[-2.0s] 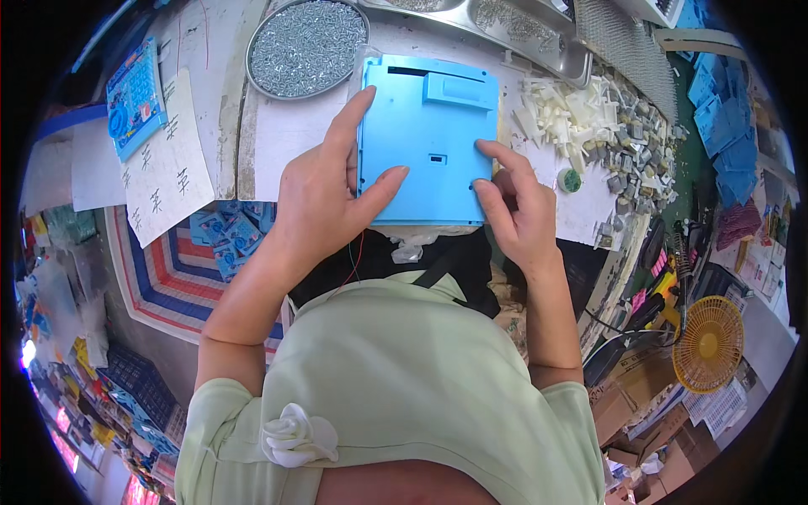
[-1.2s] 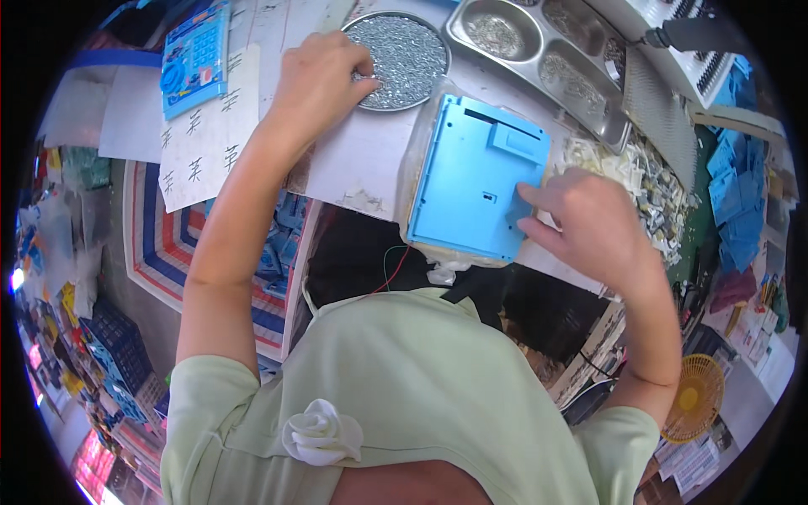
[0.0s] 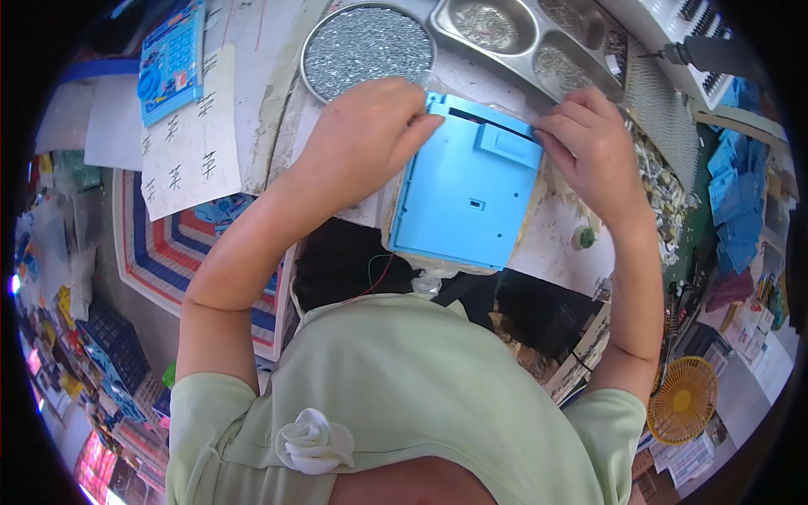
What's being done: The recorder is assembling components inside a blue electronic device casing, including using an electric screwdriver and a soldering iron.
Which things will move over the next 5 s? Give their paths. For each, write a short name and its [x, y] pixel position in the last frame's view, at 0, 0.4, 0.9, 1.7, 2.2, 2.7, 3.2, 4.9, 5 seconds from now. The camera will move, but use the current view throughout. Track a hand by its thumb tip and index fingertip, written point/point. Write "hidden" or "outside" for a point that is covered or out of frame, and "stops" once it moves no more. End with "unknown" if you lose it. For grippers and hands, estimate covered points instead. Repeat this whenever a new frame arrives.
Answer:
grey electric screwdriver: [717, 54] [717, 54] [717, 54] hidden hidden hidden [667, 352] [597, 381] [595, 380]
left hand: [430, 120]/[409, 117] [438, 127]/[421, 114] [334, 57]/[333, 49] [479, 239]/[494, 230] [356, 55]/[351, 44] [412, 140]/[412, 126] [474, 241]/[483, 232] [354, 32]/[344, 36] [353, 32]/[343, 37]
right hand: [543, 134]/[542, 122] [402, 48]/[411, 45] [433, 39]/[435, 28] [521, 200]/[529, 183] [709, 133]/[718, 112] unknown

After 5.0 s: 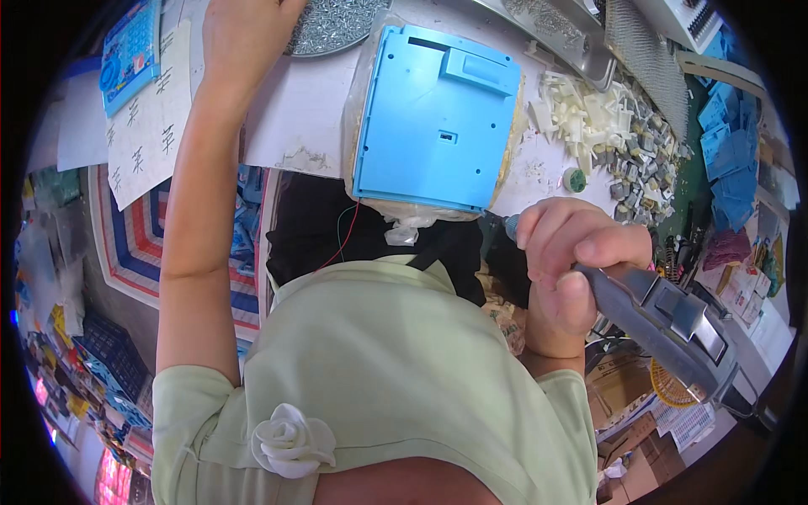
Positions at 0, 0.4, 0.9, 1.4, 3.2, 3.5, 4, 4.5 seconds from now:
closed blue plastic casing: [437, 120] [437, 120] [448, 120] [448, 117] [448, 106] [448, 106] [437, 110] [432, 113]
grey electric screwdriver: [638, 309] [635, 309] [601, 328] [607, 290] [634, 78] outside outside outside
left hand: outside [337, 8]/[318, 20] [438, 158]/[427, 152] [440, 157]/[427, 151] [405, 163]/[410, 140] [377, 129]/[350, 120] [421, 158]/[408, 149] [417, 158]/[405, 152]
right hand: [555, 284]/[589, 248] [544, 284]/[582, 250] [501, 295]/[543, 267] [503, 247]/[548, 220] [652, 248]/[577, 60] unknown

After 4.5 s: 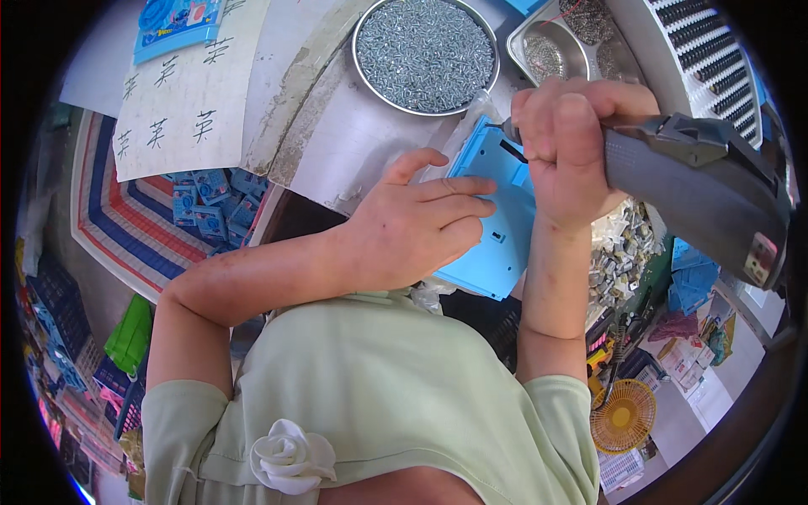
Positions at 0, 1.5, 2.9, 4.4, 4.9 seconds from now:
closed blue plastic casing: [495, 212] [476, 220] [476, 220] [188, 181] hidden
grey electric screwdriver: [669, 170] [586, 377] [493, 433] [689, 372] [712, 315]
left hand: [462, 237]/[459, 235] [417, 61]/[411, 54] [356, 184]/[395, 166] [166, 211]/[153, 200] [130, 131]/[109, 132]
right hand: [569, 92]/[574, 95] [475, 327]/[528, 286] [399, 374]/[442, 333] [691, 354]/[700, 328] [697, 299]/[701, 265]

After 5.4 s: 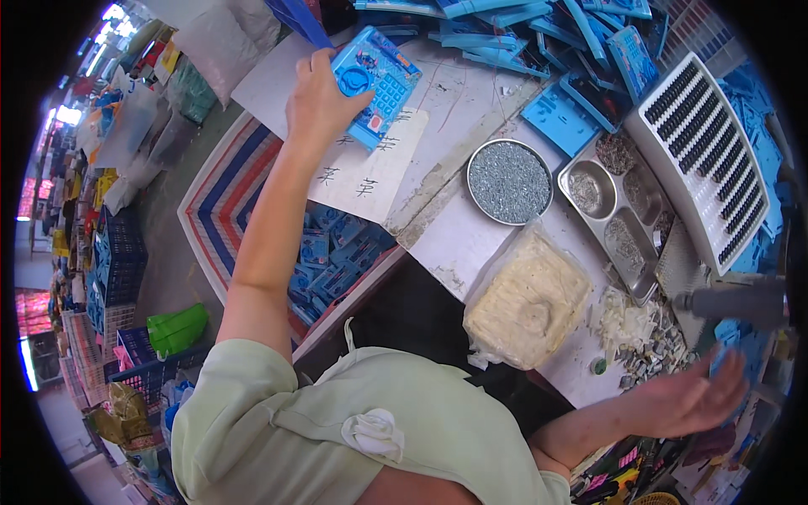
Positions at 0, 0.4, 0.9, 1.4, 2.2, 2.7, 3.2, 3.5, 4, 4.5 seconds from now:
blue casing with circuit board and printed front: [375, 86] [510, 206] [535, 301] [530, 299] [533, 294] [535, 295] [528, 298] [521, 296] [521, 299] [531, 298]
left hand: [370, 94]/[332, 55] [493, 314]/[545, 295] [484, 346]/[491, 335] [475, 339]/[489, 325] [455, 328]/[454, 325] [461, 326]/[476, 319] [458, 327]/[467, 319] stops
right hand: [687, 348]/[725, 320] [567, 242]/[533, 212] [570, 313]/[573, 320] [560, 325]/[567, 335] [478, 338]/[488, 321] [518, 340]/[527, 326] [540, 326]/[546, 311] [642, 295]/[650, 286] [729, 230]/[733, 228] [540, 350]/[546, 342]

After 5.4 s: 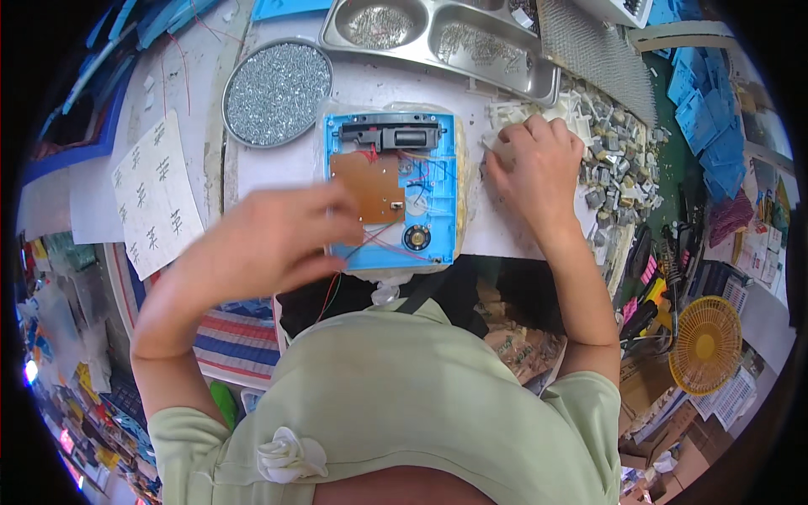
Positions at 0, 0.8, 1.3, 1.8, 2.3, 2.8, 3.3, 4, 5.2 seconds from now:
white plastic plunger: hidden [562, 204] [471, 255] [508, 267] [478, 218] [433, 204] [414, 208] hidden [430, 209]
small metal spring: hidden hidden [420, 239] [475, 264] [444, 212] [406, 203] hidden hidden hidden
left hand: [340, 253]/[351, 232] [500, 70]/[509, 62] [403, 242]/[419, 238] [425, 232]/[428, 217] [408, 213]/[403, 206] [391, 206]/[379, 203] [373, 202]/[365, 202] [492, 211]/[496, 183] [523, 43]/[515, 32]
right hand: [497, 154]/[508, 138] [548, 217]/[563, 196] [470, 266]/[476, 241] [504, 285]/[509, 253] [484, 235]/[489, 210] [449, 216]/[448, 193] [429, 231]/[426, 214] [573, 210]/[586, 199] [567, 209]/[593, 179]

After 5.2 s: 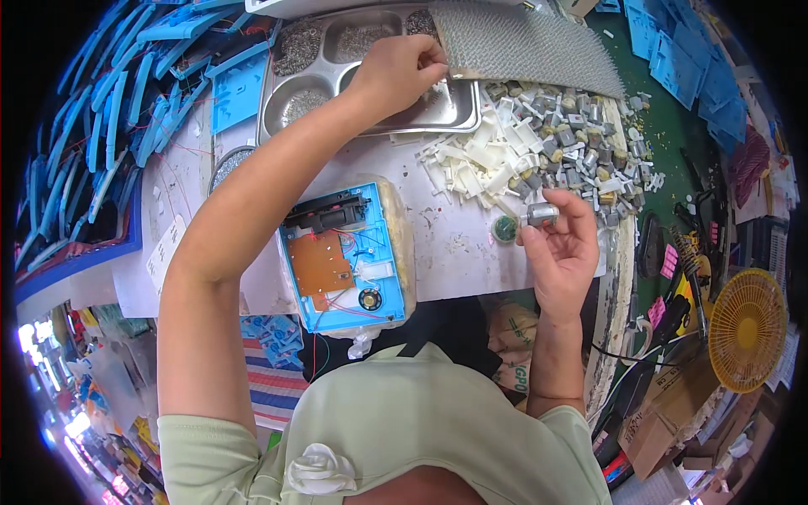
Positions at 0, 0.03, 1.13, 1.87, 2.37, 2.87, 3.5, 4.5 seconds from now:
silver-grey plastic button: [542, 213] [541, 213] [535, 227] [524, 222] [424, 285] [404, 288] [387, 313] [388, 236]
left hand: [445, 71]/[437, 62] [446, 71]/[437, 62] [422, 135]/[424, 126] [372, 313]/[371, 300] [389, 307]/[383, 283] [385, 311]/[375, 285] [372, 319]/[361, 312] [327, 276]/[328, 263]
right hand: [521, 234]/[545, 192] [520, 235]/[544, 192] [536, 245]/[534, 213] [533, 236]/[521, 208] [428, 304]/[416, 255] [410, 311]/[392, 262] [396, 321]/[385, 308] [400, 248]/[390, 222]

